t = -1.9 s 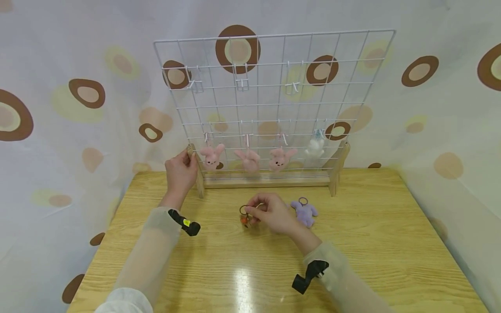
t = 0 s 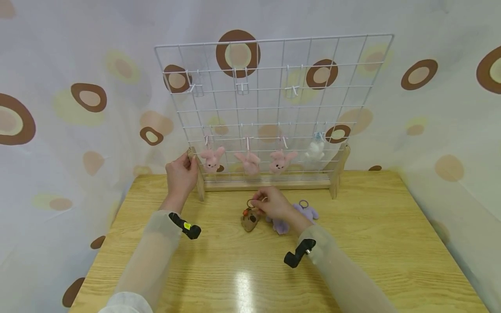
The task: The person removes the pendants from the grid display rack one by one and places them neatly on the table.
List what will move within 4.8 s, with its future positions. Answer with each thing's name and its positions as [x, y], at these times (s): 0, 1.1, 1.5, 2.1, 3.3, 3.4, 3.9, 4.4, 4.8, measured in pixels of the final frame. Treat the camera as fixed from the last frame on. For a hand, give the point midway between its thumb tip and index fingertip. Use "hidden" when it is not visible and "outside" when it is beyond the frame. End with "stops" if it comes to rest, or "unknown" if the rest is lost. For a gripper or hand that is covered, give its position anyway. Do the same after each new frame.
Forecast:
right hand: [257, 201] [259, 198] [263, 191] [289, 174] [322, 144] [322, 143] [320, 141] [321, 142] [324, 144]

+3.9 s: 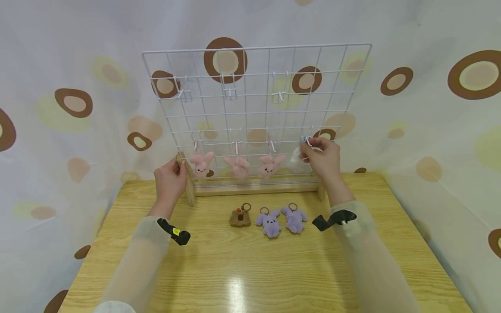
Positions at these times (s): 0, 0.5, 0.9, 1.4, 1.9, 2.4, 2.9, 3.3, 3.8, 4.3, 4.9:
white plush pendant: [297, 156] [299, 157] [301, 160] [303, 164] [297, 170] [284, 183] [274, 190] [258, 200] [243, 208] [235, 210] [222, 215]
right hand: [307, 144] [308, 145] [310, 147] [313, 151] [307, 157] [294, 167] [280, 175] [264, 185] [249, 191] [239, 193] [228, 199]

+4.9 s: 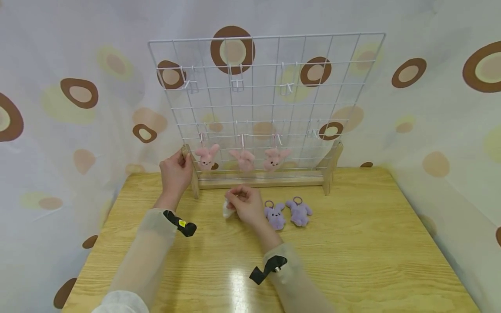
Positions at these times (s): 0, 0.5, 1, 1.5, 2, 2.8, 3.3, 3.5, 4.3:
white plush pendant: [228, 209] [221, 220] [217, 215] [218, 213] [216, 207] stops
right hand: [234, 193] [227, 204] [225, 199] [226, 196] [241, 185] [283, 145] [281, 142] [283, 142] [285, 142]

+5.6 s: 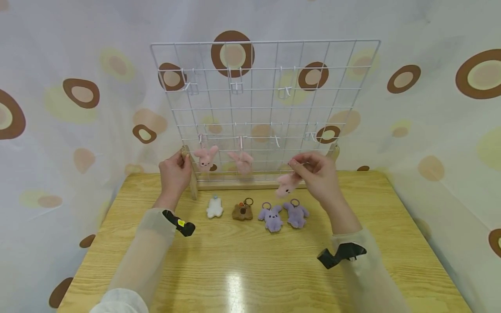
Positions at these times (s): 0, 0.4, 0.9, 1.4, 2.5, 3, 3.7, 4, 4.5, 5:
pink plush bunny pendant: [287, 184] [294, 196] [299, 209] [303, 221] [314, 255] [314, 260] [309, 255] [305, 254] [302, 254] [297, 251]
right hand: [295, 163] [304, 175] [311, 190] [315, 204] [329, 237] [325, 241] [313, 233] [305, 229] [299, 226] [299, 224]

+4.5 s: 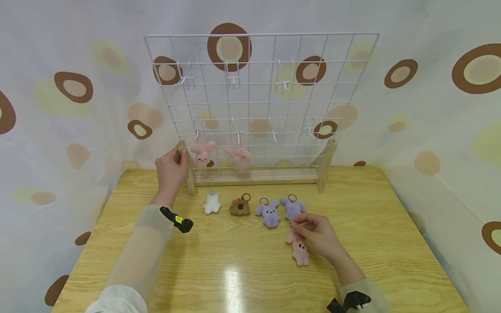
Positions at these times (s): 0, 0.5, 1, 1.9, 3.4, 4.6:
right hand: [296, 222] [297, 220] [294, 214] [276, 182] [246, 147] [243, 141]

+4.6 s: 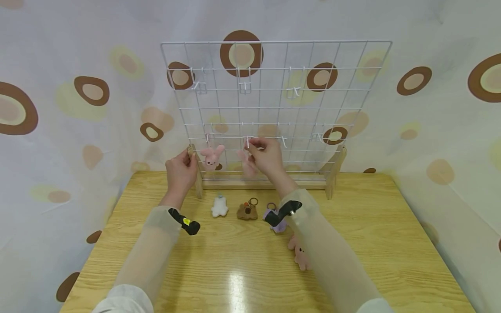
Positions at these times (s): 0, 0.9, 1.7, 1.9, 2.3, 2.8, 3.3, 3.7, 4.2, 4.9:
pink plush bunny pendant: [248, 163] [250, 168] [255, 182] [259, 184] [265, 200] [274, 212] [275, 218] [275, 228] [274, 244] [275, 266]
right hand: [252, 145] [254, 146] [258, 160] [262, 165] [270, 180] [279, 194] [283, 205] [282, 217] [283, 234] [284, 247]

